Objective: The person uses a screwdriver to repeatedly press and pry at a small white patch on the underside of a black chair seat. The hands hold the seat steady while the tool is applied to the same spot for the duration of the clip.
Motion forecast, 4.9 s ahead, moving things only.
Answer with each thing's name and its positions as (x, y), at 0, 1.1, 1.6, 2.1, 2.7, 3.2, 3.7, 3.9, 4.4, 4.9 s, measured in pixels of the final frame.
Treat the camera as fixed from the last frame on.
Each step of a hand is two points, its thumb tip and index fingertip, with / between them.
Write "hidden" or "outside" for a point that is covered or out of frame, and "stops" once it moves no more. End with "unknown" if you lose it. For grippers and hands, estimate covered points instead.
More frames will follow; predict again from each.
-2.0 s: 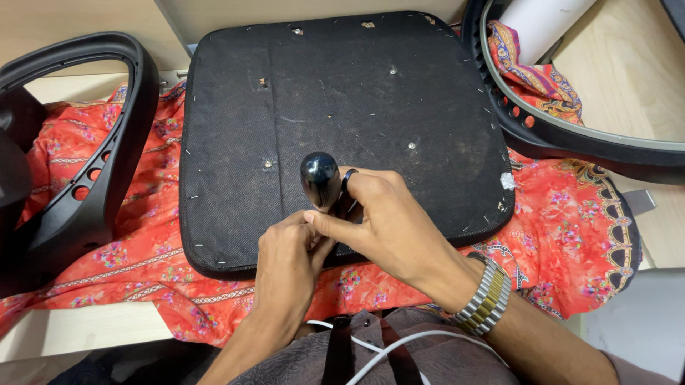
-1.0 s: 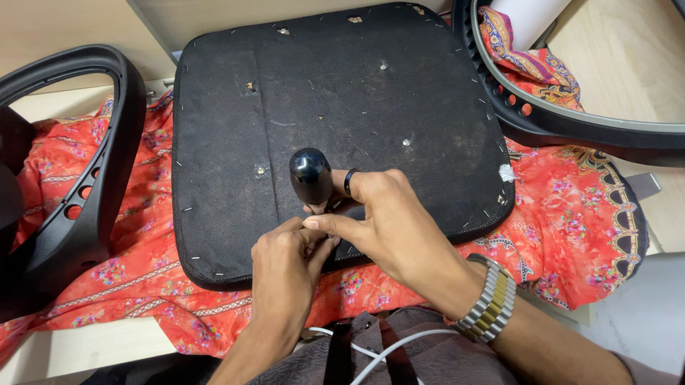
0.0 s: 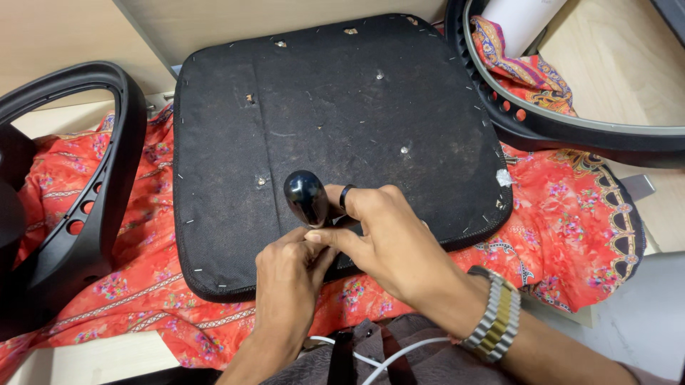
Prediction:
black-handled screwdriver: (311, 211) (338, 219) (322, 236) (318, 223) (323, 201) (447, 108) (424, 172) (423, 178) stops
left hand: (332, 245)/(321, 248) (330, 251)/(320, 248) (327, 247)/(320, 244) (328, 252)/(317, 248) (338, 247)/(322, 249) (342, 244)/(332, 240) (344, 244)/(332, 243) (346, 246)/(334, 245) (353, 247)/(339, 251) (376, 255)/(359, 258)
right hand: (319, 238)/(332, 227) (305, 226)/(334, 215) (316, 259)/(306, 234) (304, 226)/(319, 209) (319, 232)/(337, 216) (414, 114)/(423, 127) (413, 187)/(428, 175) (494, 153)/(490, 153) (513, 173)/(515, 165) (522, 204)/(522, 197)

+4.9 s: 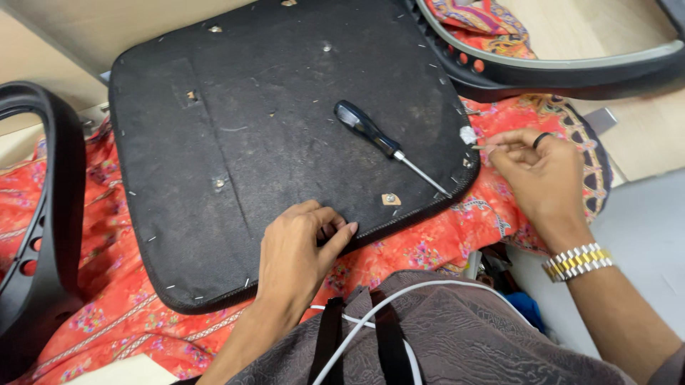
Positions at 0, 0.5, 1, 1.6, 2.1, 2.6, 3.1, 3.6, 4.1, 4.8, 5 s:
black-handled screwdriver: (387, 145) (387, 145) (387, 145) (387, 145) (387, 145) (387, 145) (387, 145) (388, 144) (413, 135) (471, 139) (556, 141)
small metal screw: (482, 147) (472, 161) (472, 156) (471, 149) (474, 154) hidden hidden hidden hidden hidden hidden
left hand: (354, 228)/(338, 234) (358, 230)/(343, 235) (360, 233)/(346, 236) (361, 228)/(346, 233) (446, 186)/(442, 168) (458, 185)/(457, 151) (460, 191)/(454, 151) (414, 158)/(381, 129) (392, 158)/(391, 122) (450, 164)/(448, 135) (507, 173)/(515, 135)
right hand: (493, 153)/(492, 146) (480, 163)/(482, 156) (469, 161)/(473, 156) (462, 152)/(478, 155) (470, 161)/(479, 156) (464, 158)/(469, 157) (455, 164)/(478, 171) (457, 161)/(480, 146) (425, 172)/(431, 166) (483, 175)/(466, 172) (546, 134)/(515, 145)

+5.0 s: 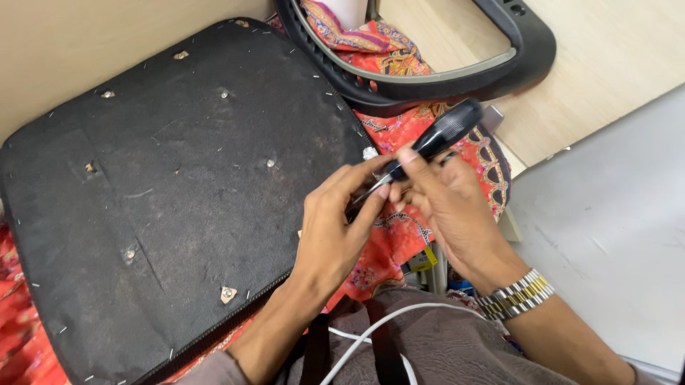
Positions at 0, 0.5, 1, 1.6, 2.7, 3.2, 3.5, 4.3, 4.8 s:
black-handled screwdriver: (412, 158) (438, 108) (406, 123) (413, 115) (388, 117) (393, 117) (394, 113) (387, 101) (394, 103)
left hand: (385, 191)/(387, 155) (374, 188)/(369, 170) (375, 178)/(369, 168) (371, 176)/(366, 168) (371, 176)/(369, 164) stops
right hand: (409, 151)/(393, 162) (421, 113)/(424, 111) (383, 141)/(389, 145) (391, 127)/(397, 129) (361, 138)/(374, 129) (367, 146)/(385, 135) (365, 133)/(379, 125) (375, 126)/(370, 89) (364, 130)/(376, 114)

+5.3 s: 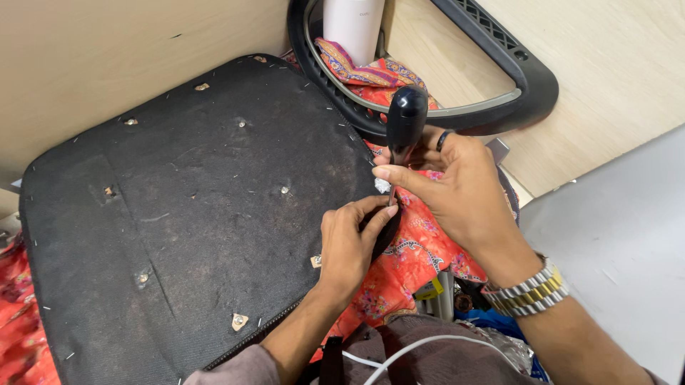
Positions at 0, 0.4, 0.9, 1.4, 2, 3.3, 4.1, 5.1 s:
black-handled screwdriver: (401, 144) (397, 146) (395, 155) (415, 154) (414, 153) (414, 155) (403, 157) (415, 162)
right hand: (381, 173)/(385, 156) (389, 173)/(373, 152) (378, 180)/(378, 157) (387, 179)/(404, 163) (391, 180)/(391, 162) (396, 179)/(385, 158) (391, 185)/(383, 161) (395, 184)/(386, 159)

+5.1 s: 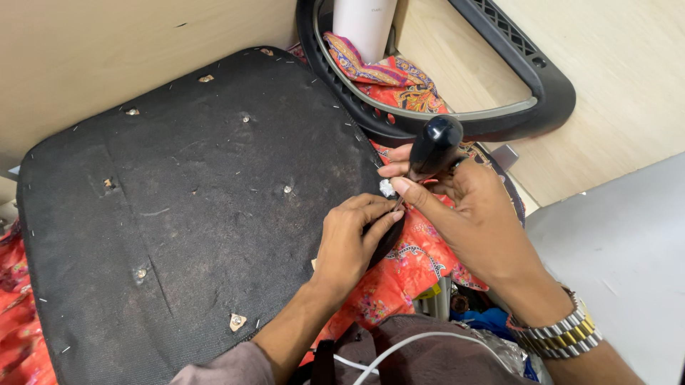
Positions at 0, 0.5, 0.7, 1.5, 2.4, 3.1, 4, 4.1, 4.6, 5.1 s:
black-handled screwdriver: (426, 163) (430, 158) (422, 158) (407, 173) (437, 167) (424, 169) (450, 162) (448, 158) (429, 163) (415, 150)
right hand: (403, 185)/(395, 157) (406, 180)/(392, 164) (403, 180)/(390, 165) (387, 198)/(385, 174) (402, 188)/(409, 175) (398, 195)/(406, 172) (412, 176)/(409, 156) (424, 175)/(410, 150) (391, 185)/(399, 179) (407, 181)/(396, 161)

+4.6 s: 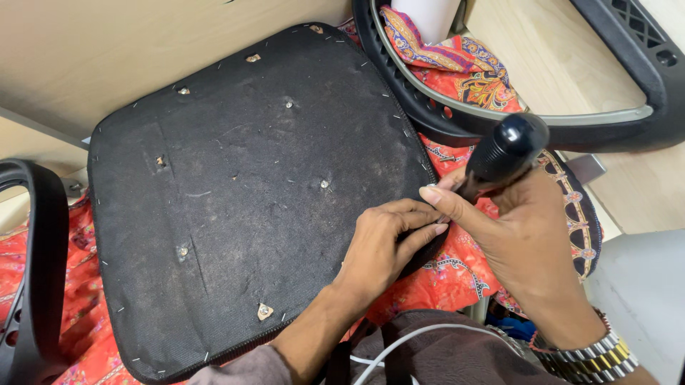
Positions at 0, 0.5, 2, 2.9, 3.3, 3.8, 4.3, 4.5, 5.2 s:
black-handled screwdriver: (483, 174) (467, 158) (480, 184) (496, 167) (483, 172) (487, 168) (500, 177) (506, 180) (491, 187)
right hand: (433, 194)/(444, 187) (452, 193)/(443, 167) (449, 217)/(437, 191) (466, 193)/(458, 152) (444, 200)/(446, 181) (458, 193)/(453, 158) (449, 189)/(464, 175) (471, 193)/(471, 163) (433, 195)/(449, 173)

